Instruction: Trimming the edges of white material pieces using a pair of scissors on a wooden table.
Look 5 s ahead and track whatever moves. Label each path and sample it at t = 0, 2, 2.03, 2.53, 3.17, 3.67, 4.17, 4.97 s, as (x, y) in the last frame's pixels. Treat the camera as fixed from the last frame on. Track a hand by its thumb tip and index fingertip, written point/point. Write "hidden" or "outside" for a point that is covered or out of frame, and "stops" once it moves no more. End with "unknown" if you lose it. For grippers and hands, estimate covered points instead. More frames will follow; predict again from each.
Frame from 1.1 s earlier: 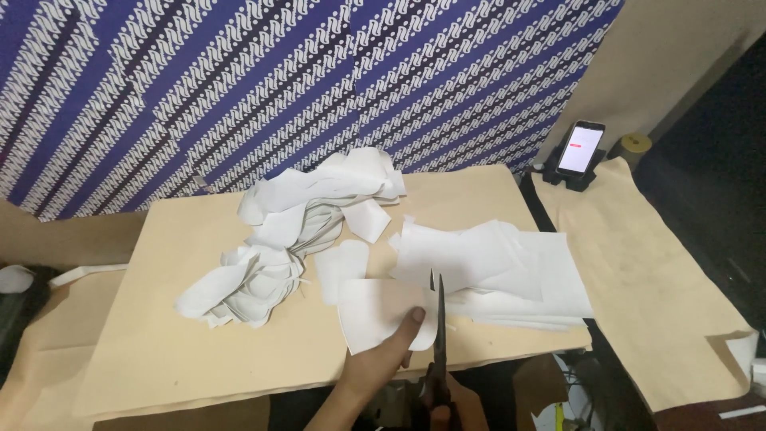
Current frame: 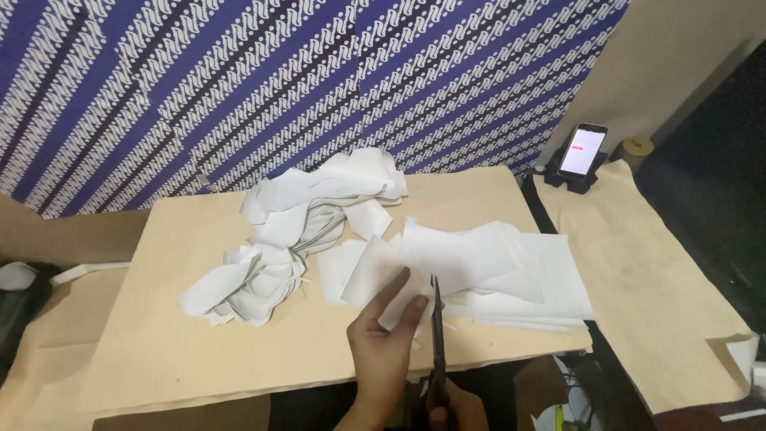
black scissors: (438, 357) hidden hidden hidden (450, 351) (444, 346) (489, 358) (508, 370)
small rounded white material piece: (385, 283) (407, 310) (407, 309) (398, 304) (418, 317) (393, 305) (347, 267) (345, 268)
left hand: (422, 299)/(413, 276) (423, 326)/(418, 266) (423, 325)/(417, 266) (418, 321)/(411, 260) (432, 336)/(430, 279) (404, 308)/(396, 267) (401, 275)/(385, 261) (428, 236)/(409, 243)

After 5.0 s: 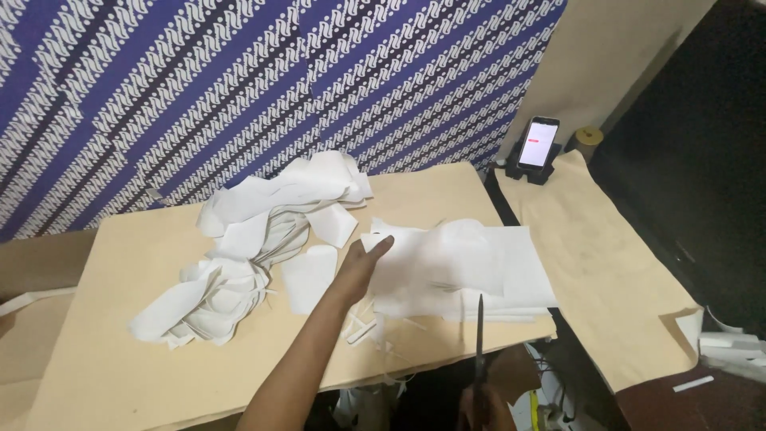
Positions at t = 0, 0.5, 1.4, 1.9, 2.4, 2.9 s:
black scissors: (479, 365) (536, 346) (545, 333) (421, 366) (422, 360) (425, 380)
long white material sheet: (433, 261) (417, 314) (356, 273) (372, 273) (365, 276) (360, 307)
left hand: (392, 239)/(374, 247) (359, 340)/(345, 294) (366, 297)/(360, 261) (380, 295)/(384, 266) (389, 302)/(362, 305) (374, 305)/(396, 256)
right hand: (469, 388)/(463, 391) (482, 349)/(488, 326) (501, 339)/(491, 347) (420, 392)/(400, 395) (421, 377)/(412, 378) (425, 430)/(418, 391)

